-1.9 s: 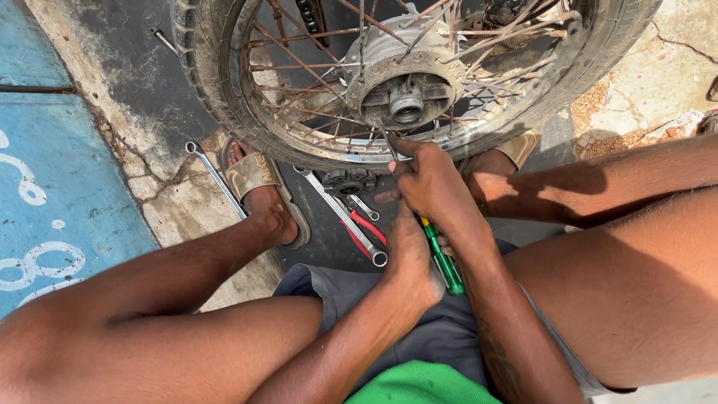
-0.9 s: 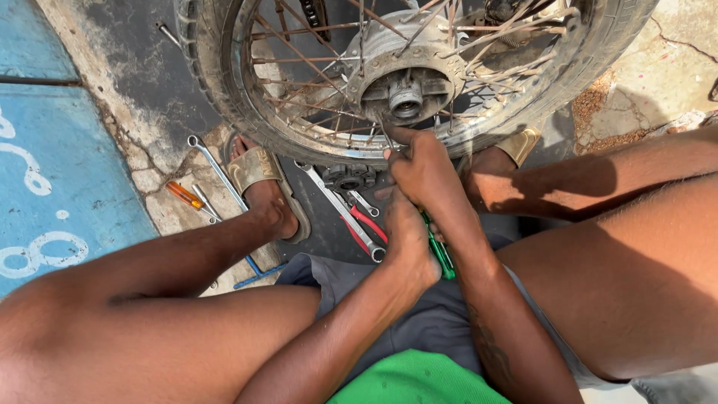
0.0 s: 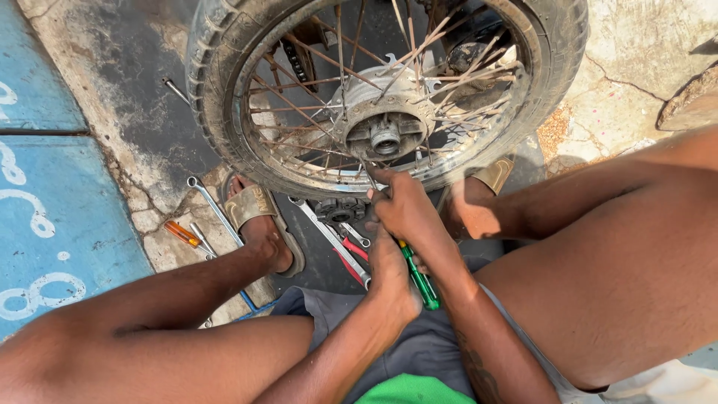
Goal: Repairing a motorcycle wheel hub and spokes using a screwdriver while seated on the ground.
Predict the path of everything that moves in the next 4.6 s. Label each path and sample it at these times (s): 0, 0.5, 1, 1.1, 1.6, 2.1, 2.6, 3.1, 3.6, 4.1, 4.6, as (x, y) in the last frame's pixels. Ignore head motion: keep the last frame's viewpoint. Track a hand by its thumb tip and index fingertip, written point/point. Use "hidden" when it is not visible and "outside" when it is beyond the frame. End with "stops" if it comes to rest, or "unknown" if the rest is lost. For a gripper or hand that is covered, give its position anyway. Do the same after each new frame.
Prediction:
green-handled screwdriver with yellow shaft sleeve: (402, 244) (405, 239) (404, 235) (403, 235) (395, 233) (386, 230) (394, 225) (377, 228) (397, 222) (392, 218) (389, 213)
left hand: (385, 211)/(408, 220) (386, 206)/(408, 216) (383, 207)/(406, 215) (382, 208)/(404, 215) (371, 211)/(392, 209) (372, 207)/(385, 206) (379, 209)/(396, 205) (366, 214)/(377, 209) (390, 207)/(394, 207) (386, 208)/(385, 206) (393, 206)/(378, 201)
right hand: (372, 189)/(373, 165) (372, 187)/(371, 159) (372, 185)/(372, 159) (371, 186)/(370, 158) (367, 185)/(370, 159) (370, 185)/(377, 157) (365, 182)/(365, 159) (366, 179)/(378, 151) (372, 173)/(375, 151) (374, 170)/(375, 149) (377, 167)/(379, 149)

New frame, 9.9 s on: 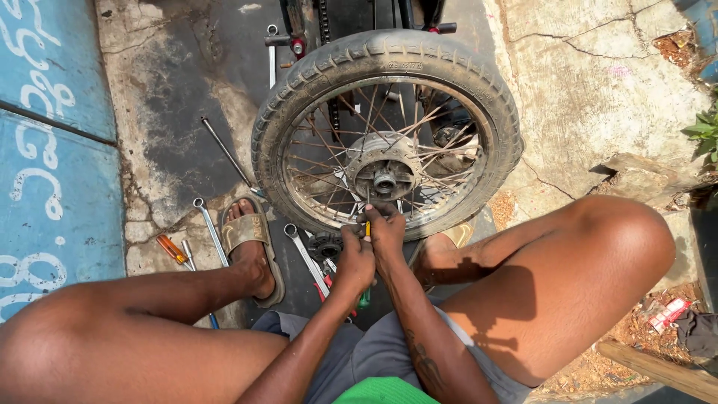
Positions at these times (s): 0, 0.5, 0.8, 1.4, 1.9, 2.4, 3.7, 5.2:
green-handled screwdriver with yellow shaft sleeve: (367, 241) (375, 247) (381, 249) (384, 255) (382, 257) (383, 253) (376, 257) (372, 249)
left hand: (365, 237)/(357, 231) (373, 240)/(361, 234) (379, 246)/(371, 239) (377, 255)/(356, 243) (374, 254)/(370, 245) (374, 253)/(366, 244) (369, 257)/(353, 248) (363, 253)/(353, 243)
right hand: (368, 207)/(368, 206) (372, 212)/(373, 212) (374, 213)/(375, 215) (370, 215)/(371, 217) (367, 215)/(368, 216) (367, 213)/(369, 215) (361, 221)/(367, 213) (358, 214)/(363, 207)

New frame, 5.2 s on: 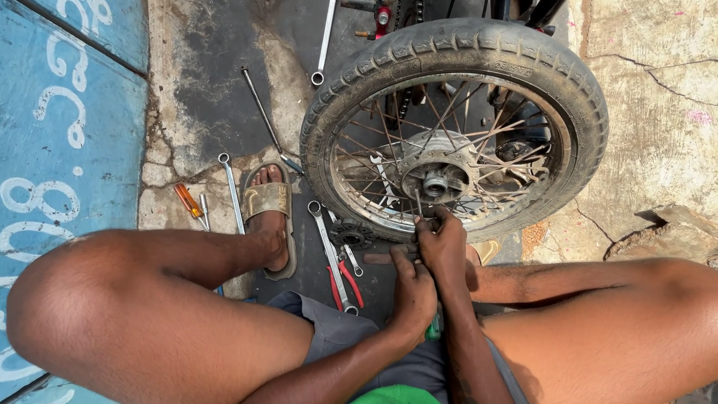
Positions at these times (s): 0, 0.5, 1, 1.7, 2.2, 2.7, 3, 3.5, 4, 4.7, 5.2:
green-handled screwdriver with yellow shaft sleeve: (425, 261) (422, 262) (425, 265) (424, 257) (429, 258) (426, 256) (426, 257) (423, 247) (427, 246) (429, 248) (424, 251)
left hand: (418, 264)/(405, 250) (416, 260)/(410, 250) (419, 261)/(410, 251) (420, 255)/(400, 239) (423, 250)/(415, 241) (420, 248)/(418, 244) (422, 250)/(411, 242) (423, 249)/(419, 238) (428, 247)/(421, 237) (431, 252)/(418, 242) (429, 254)/(416, 241)
right hand: (418, 221)/(422, 216) (414, 220)/(414, 217) (415, 223)/(414, 220) (417, 214)/(417, 207) (419, 214)/(419, 208) (415, 213)/(416, 210) stops

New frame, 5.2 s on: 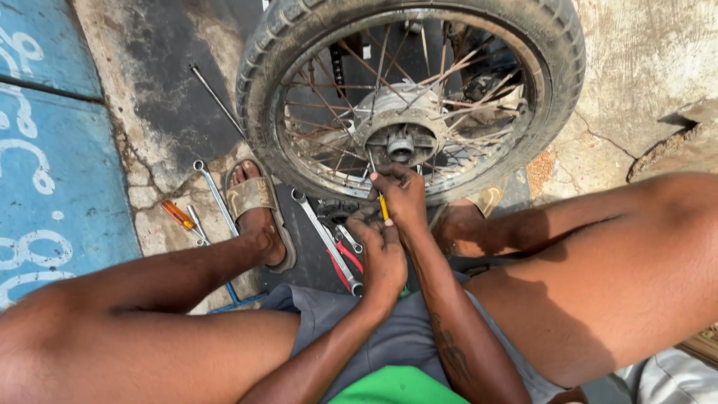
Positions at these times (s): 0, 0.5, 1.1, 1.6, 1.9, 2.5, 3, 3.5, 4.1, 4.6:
left hand: (388, 222)/(374, 211) (384, 219)/(366, 202) (382, 225)/(373, 204) (379, 224)/(364, 194) (376, 217)/(358, 191) (382, 228)/(362, 195) (379, 228)/(361, 197) (380, 221)/(370, 197) (385, 218)/(365, 187) (376, 224)/(365, 196)

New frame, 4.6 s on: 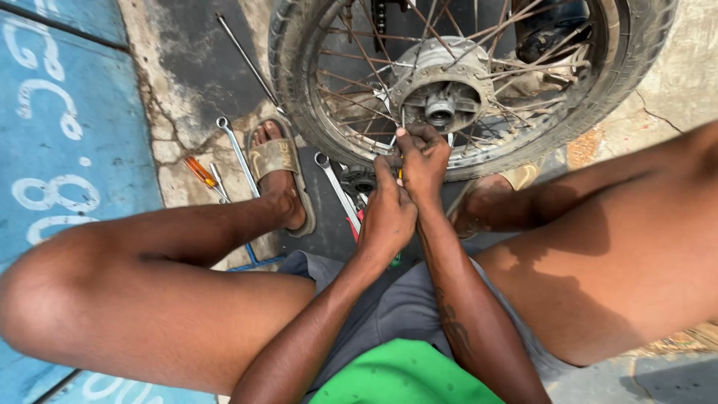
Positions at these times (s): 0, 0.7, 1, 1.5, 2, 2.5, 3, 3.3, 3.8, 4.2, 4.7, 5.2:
green-handled screwdriver with yellow shaft sleeve: (399, 183) (404, 183) (403, 181) (405, 183) (413, 181) (406, 182) (414, 191) (415, 187) (418, 191) (420, 191) (422, 189) (423, 180)
left hand: (400, 190)/(391, 161) (400, 188)/(385, 160) (405, 189)/(398, 157) (402, 180)/(391, 165) (414, 187)/(402, 154) (414, 181)/(398, 160) (413, 185)/(402, 166) (413, 182)/(412, 174) (414, 186)/(406, 179) (413, 183)/(413, 178) (420, 183)/(418, 183) (424, 178)/(424, 181)
right hand: (398, 132)/(400, 134) (404, 129)/(404, 131) (406, 128)/(407, 131) (403, 130)/(407, 136) (417, 134)/(419, 140) (405, 135)/(406, 137) (407, 141)/(408, 146) (408, 141)/(411, 146) (406, 146)/(410, 150) (409, 143)/(413, 143) (413, 146)/(415, 149) (418, 142)/(416, 149)

